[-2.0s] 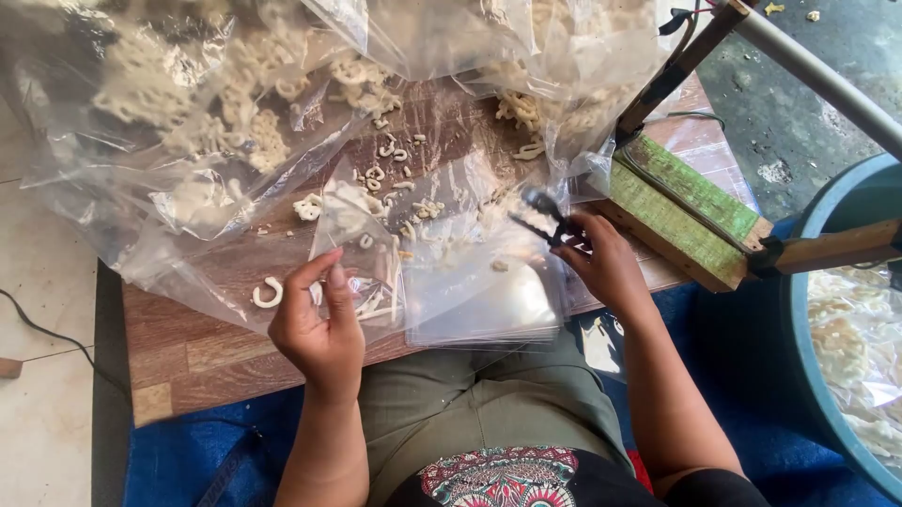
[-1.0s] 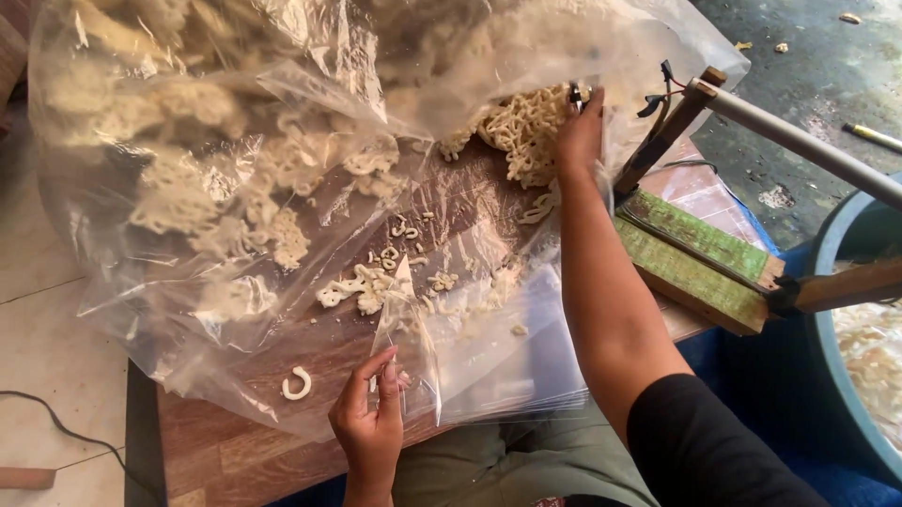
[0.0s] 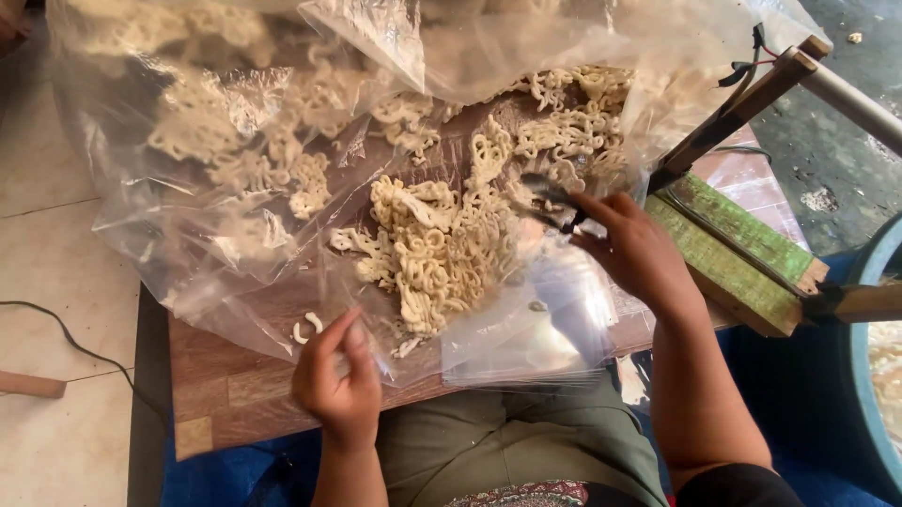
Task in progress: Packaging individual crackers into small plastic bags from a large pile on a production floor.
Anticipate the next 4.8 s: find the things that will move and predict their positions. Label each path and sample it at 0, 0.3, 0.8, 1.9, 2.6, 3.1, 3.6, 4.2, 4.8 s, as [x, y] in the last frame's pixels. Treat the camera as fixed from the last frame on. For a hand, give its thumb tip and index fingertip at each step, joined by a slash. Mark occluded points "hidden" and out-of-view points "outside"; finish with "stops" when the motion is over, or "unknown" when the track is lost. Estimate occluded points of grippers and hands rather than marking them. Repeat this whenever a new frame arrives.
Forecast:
black and metal tongs: [555, 206] [549, 236] [542, 201] [493, 306] [520, 298] [542, 305] [514, 337] [505, 338] [519, 272]
small clear plastic bag: [359, 299] [399, 271] [390, 267] [419, 280] [412, 286] [411, 283] [394, 287] [408, 291] [403, 285]
curly cracker: hidden hidden hidden [433, 281] [462, 274] [468, 296] stops
left hand: [354, 331]/[353, 315] [404, 291]/[408, 272] [409, 283]/[414, 263] [381, 273]/[383, 245] [429, 265]/[434, 256] [442, 276]/[444, 251] [432, 275]/[427, 243] [455, 284]/[444, 253] [433, 281]/[437, 258]
right hand: [578, 241]/[565, 195] [568, 258]/[554, 224] [556, 223]/[553, 192] [504, 314]/[498, 292] [540, 322]/[537, 283] [566, 319]/[559, 290] [537, 362]/[536, 330] [522, 367]/[518, 340] [547, 288]/[535, 258]

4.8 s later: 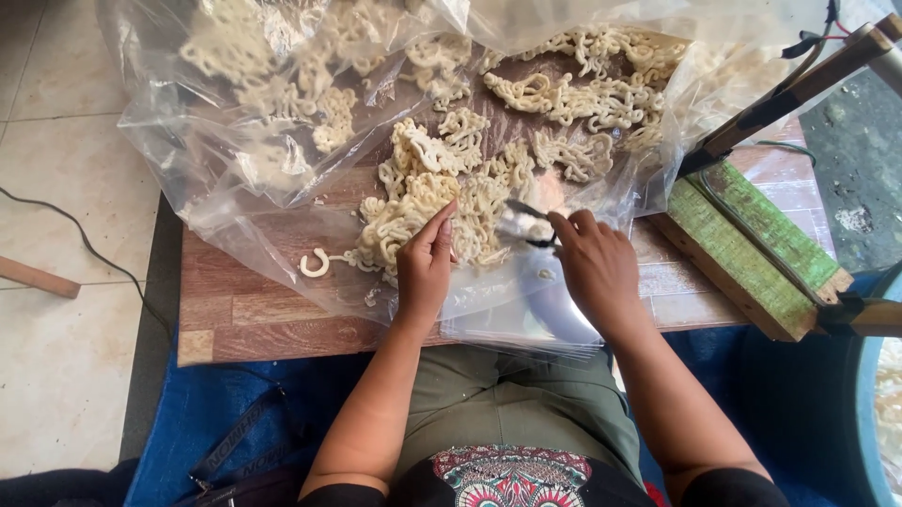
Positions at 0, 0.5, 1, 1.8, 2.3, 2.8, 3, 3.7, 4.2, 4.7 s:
black and metal tongs: [534, 225] [537, 188] [555, 181] [583, 274] [649, 243] [642, 232] [673, 234] stops
small clear plastic bag: [416, 225] [426, 222] [408, 216] [476, 230] [459, 218] [584, 308] [594, 301] [679, 301] [700, 280] [853, 225]
curly cracker: [507, 172] [494, 135] [503, 148] [488, 224] [464, 219] [600, 318] [608, 310] [689, 313] [710, 285] [874, 234]
left hand: [446, 226]/[453, 203] [445, 223]/[451, 199] [413, 207]/[417, 181] [540, 317]/[553, 266] [461, 232]/[450, 204] [614, 296]/[616, 258] [622, 274]/[619, 263] [670, 232]/[688, 218] [695, 232]/[691, 226] outside/[897, 134]
right hand: [558, 254]/[551, 222] [563, 209]/[558, 174] [566, 220]/[572, 191] [580, 298]/[579, 266] [632, 280]/[645, 235] [602, 280]/[607, 272] [655, 273]/[650, 265] [773, 265]/[786, 239] [782, 293]/[790, 289] outside

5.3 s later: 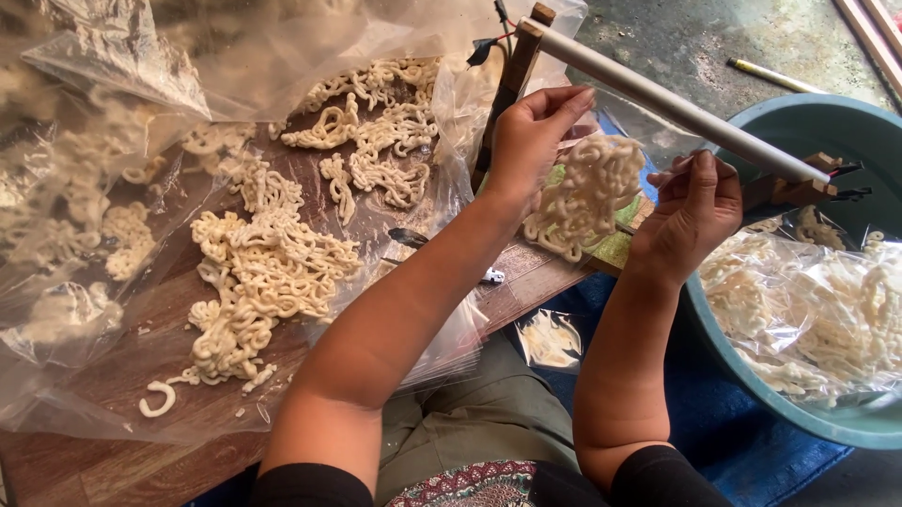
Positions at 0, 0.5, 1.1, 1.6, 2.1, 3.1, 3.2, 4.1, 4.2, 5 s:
small clear plastic bag: [595, 180] [452, 265] [427, 299] [481, 317] hidden hidden hidden hidden hidden hidden
small clear plastic bag: hidden hidden hidden hidden hidden [394, 350] [394, 350] [403, 345] [405, 352] [396, 373]
curly cracker: [585, 193] [448, 271] [428, 307] [481, 320] hidden hidden hidden hidden hidden hidden
left hand: [590, 101]/[588, 92] [414, 230]/[414, 225] [356, 278]/[351, 239] [508, 348]/[477, 306] [505, 366]/[508, 316] [424, 392]/[415, 356] [427, 399]/[416, 354] [367, 354]/[377, 338] [381, 352]/[393, 336] [386, 365]/[368, 362]
right hand: [704, 157]/[696, 166] [535, 204]/[525, 224] [434, 313]/[467, 253] [513, 334]/[519, 286] outside/[881, 283] [429, 350]/[426, 342] [425, 345]/[424, 339] [412, 371]/[404, 291] [403, 353]/[397, 330] [395, 364]/[403, 358]

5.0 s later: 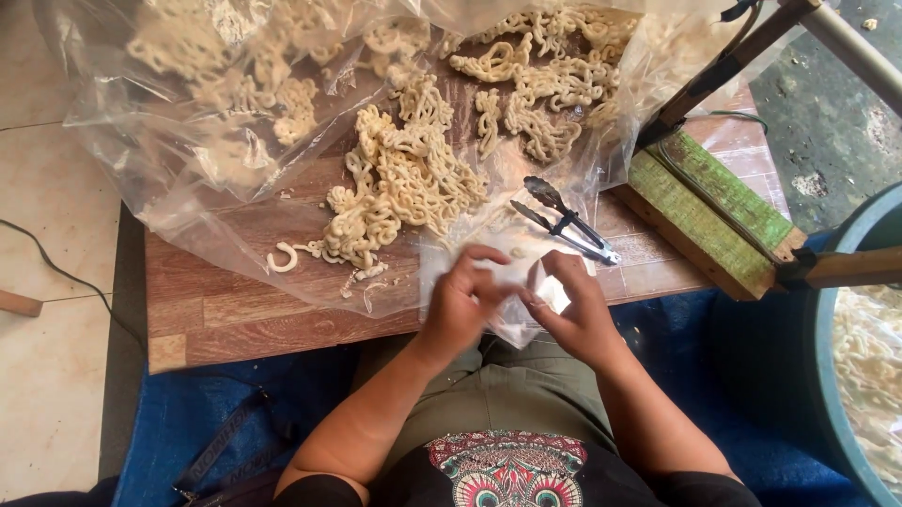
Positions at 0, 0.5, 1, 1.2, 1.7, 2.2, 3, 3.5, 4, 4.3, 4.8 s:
black and metal tongs: [561, 221] [557, 218] [562, 108] [569, 91] [554, 165] [545, 209] [536, 261] [539, 237] [529, 266] [558, 255] [518, 250]
small clear plastic bag: [513, 303] [416, 228] [451, 233] [448, 222] [440, 192] [459, 195] [459, 212] [486, 187] [463, 224] [516, 195] [473, 227]
curly cracker: [560, 83] [560, 83] [560, 83] [545, 70] [525, 116] [523, 161] [480, 209] [495, 185] [456, 224] [513, 187] [467, 223]
left hand: [518, 288]/[502, 280] [433, 251]/[441, 233] [442, 238]/[448, 224] [439, 232]/[446, 216] [427, 176]/[444, 166] [443, 189]/[445, 164] [434, 191]/[443, 168] [498, 220]/[506, 190] [505, 233]/[514, 198] [530, 259]/[551, 227] [545, 277]/[567, 245]
right hand: [523, 292]/[531, 289] [562, 248]/[583, 222] [580, 111]/[584, 87] [586, 115]/[589, 99] [543, 216]/[545, 187] [533, 253]/[546, 222] [551, 298]/[555, 258] [561, 281]/[558, 253] [546, 288]/[540, 256] [578, 282]/[573, 252] [546, 281]/[547, 279]

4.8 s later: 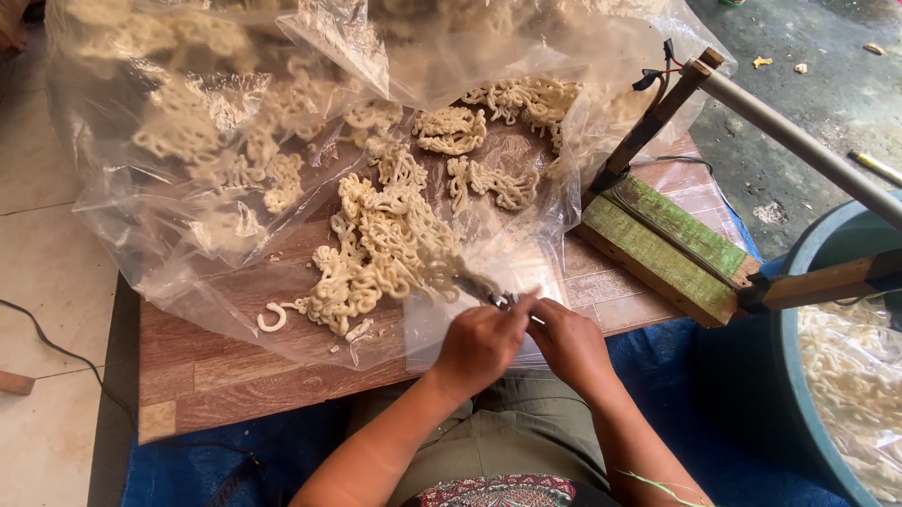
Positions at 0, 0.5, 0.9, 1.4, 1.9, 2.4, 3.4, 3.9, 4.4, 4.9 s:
black and metal tongs: [496, 297] [507, 313] [659, 190] [451, 179] [500, 167] [558, 194] [488, 262] [500, 258] [490, 276] [488, 272]
small clear plastic bag: [451, 279] [449, 284] [361, 236] [350, 267] [417, 266] [441, 287] [441, 306] [438, 313] [439, 322] [436, 320]
curly cracker: [448, 275] [463, 281] [361, 236] [351, 267] [413, 280] [436, 304] [438, 320] [436, 327] stops
curly cracker: hidden hidden [396, 172] [396, 172] [438, 173] [478, 191] [443, 263] [441, 265] [446, 277] [446, 268]
left hand: [520, 321]/[536, 290] [443, 281]/[459, 261] [385, 248]/[354, 222] [308, 266]/[319, 240] [367, 264]/[395, 254] [402, 269]/[431, 259] [472, 307]/[440, 289] [461, 304]/[439, 269] [466, 296]/[436, 288] [465, 297]/[433, 283]
right hand: [525, 324]/[525, 322] [537, 337]/[528, 311] [651, 254]/[658, 209] [462, 207]/[468, 185] [514, 197]/[521, 174] [577, 218]/[584, 188] [519, 281]/[513, 249] [530, 276]/[521, 245] [517, 289]/[510, 267] [515, 284]/[505, 261]

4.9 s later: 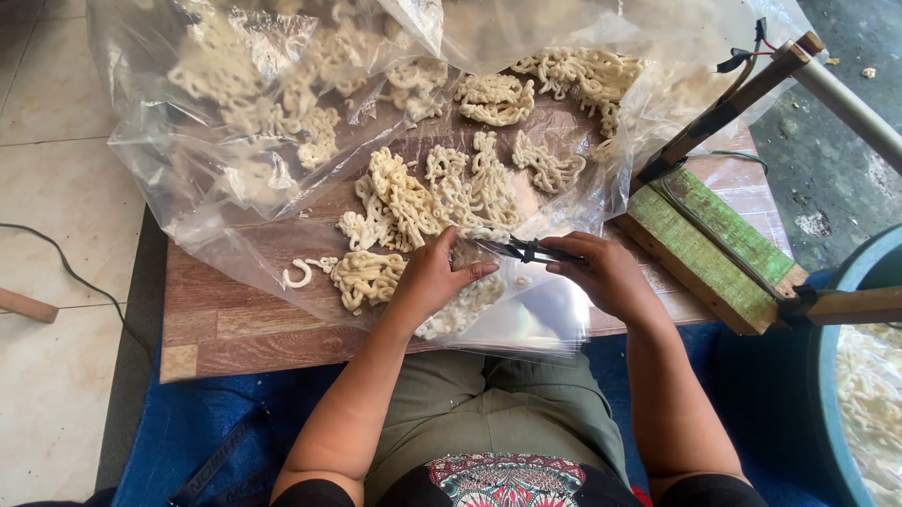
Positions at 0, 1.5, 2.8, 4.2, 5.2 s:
black and metal tongs: [521, 249] [543, 243] [594, 242] [628, 278] [629, 247]
small clear plastic bag: [465, 293] [477, 287] [485, 288] [528, 257] [510, 245]
curly cracker: [462, 303] [473, 297] [477, 303] [510, 265] [496, 253]
curly cracker: [483, 241] [515, 235] [521, 250] [556, 263] [520, 239]
left hand: [498, 273]/[465, 255] [494, 262]/[490, 246] [491, 251]/[500, 232] [521, 290]/[517, 237] [498, 274]/[487, 216]
right hand: [548, 265]/[540, 241] [575, 267]/[568, 237] [628, 279]/[622, 241] [674, 299]/[663, 262] [665, 264]/[664, 243]

